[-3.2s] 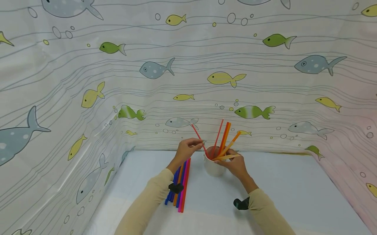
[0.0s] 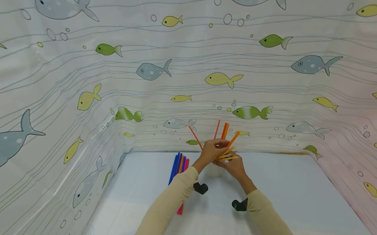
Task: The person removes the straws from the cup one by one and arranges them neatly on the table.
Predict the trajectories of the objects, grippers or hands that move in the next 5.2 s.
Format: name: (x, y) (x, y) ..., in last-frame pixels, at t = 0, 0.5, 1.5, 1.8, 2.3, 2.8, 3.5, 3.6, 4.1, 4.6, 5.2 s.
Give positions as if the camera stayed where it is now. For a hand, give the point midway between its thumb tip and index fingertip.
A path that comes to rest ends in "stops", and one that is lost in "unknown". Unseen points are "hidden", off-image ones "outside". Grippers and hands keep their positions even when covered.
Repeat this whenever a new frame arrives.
orange straw: (227, 147) (224, 142) (212, 129) (203, 127) (185, 138) (171, 151) (163, 171) (162, 173) (161, 178) (160, 178) (164, 175)
left hand: (226, 146) (224, 139) (213, 121) (205, 119) (189, 126) (175, 136) (165, 154) (165, 155) (165, 162) (165, 164) (164, 165)

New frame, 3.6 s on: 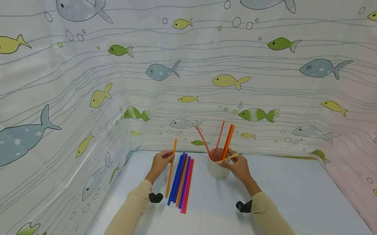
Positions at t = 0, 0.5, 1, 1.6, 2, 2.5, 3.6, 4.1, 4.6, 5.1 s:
left hand: (170, 154) (171, 161) (170, 163) (169, 164) (169, 164) (169, 164) (194, 151) (206, 149) (215, 151) (219, 152)

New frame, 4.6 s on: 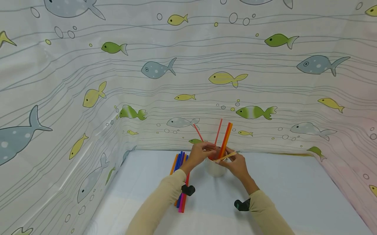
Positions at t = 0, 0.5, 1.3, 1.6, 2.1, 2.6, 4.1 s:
thick red straw: (224, 142) (224, 142) (224, 142) (224, 143) (219, 142) (218, 141) (215, 128)
left hand: (213, 149) (217, 150) (219, 152) (219, 152) (218, 149) (216, 147) (213, 131)

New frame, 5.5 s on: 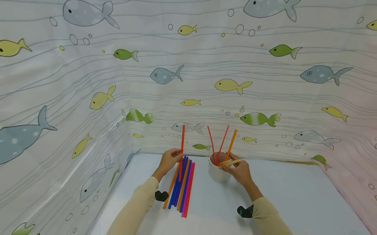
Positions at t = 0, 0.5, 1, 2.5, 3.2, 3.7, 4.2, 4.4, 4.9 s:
thick red straw: (182, 153) (173, 161) (172, 169) (172, 176) (182, 168) stops
left hand: (179, 153) (171, 162) (170, 169) (167, 175) (173, 168) (190, 159) (207, 153) (211, 152) (220, 149)

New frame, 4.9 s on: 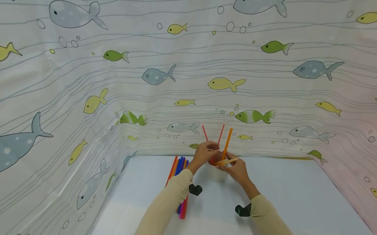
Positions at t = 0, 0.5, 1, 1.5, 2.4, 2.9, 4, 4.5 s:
orange straw: (226, 148) (226, 148) (226, 147) (226, 147) (224, 138) (215, 126) (181, 152) (169, 163)
left hand: (216, 149) (223, 148) (225, 147) (226, 145) (224, 130) (215, 117) (180, 141) (169, 151)

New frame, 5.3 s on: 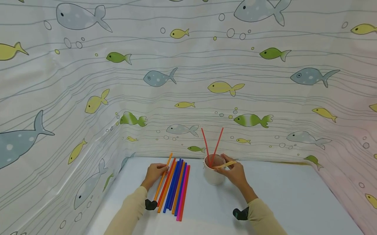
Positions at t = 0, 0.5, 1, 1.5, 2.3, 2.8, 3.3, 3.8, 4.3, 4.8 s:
left hand: (164, 167) (162, 170) (162, 171) (161, 170) (168, 159) (185, 152) (201, 153) (208, 158) stops

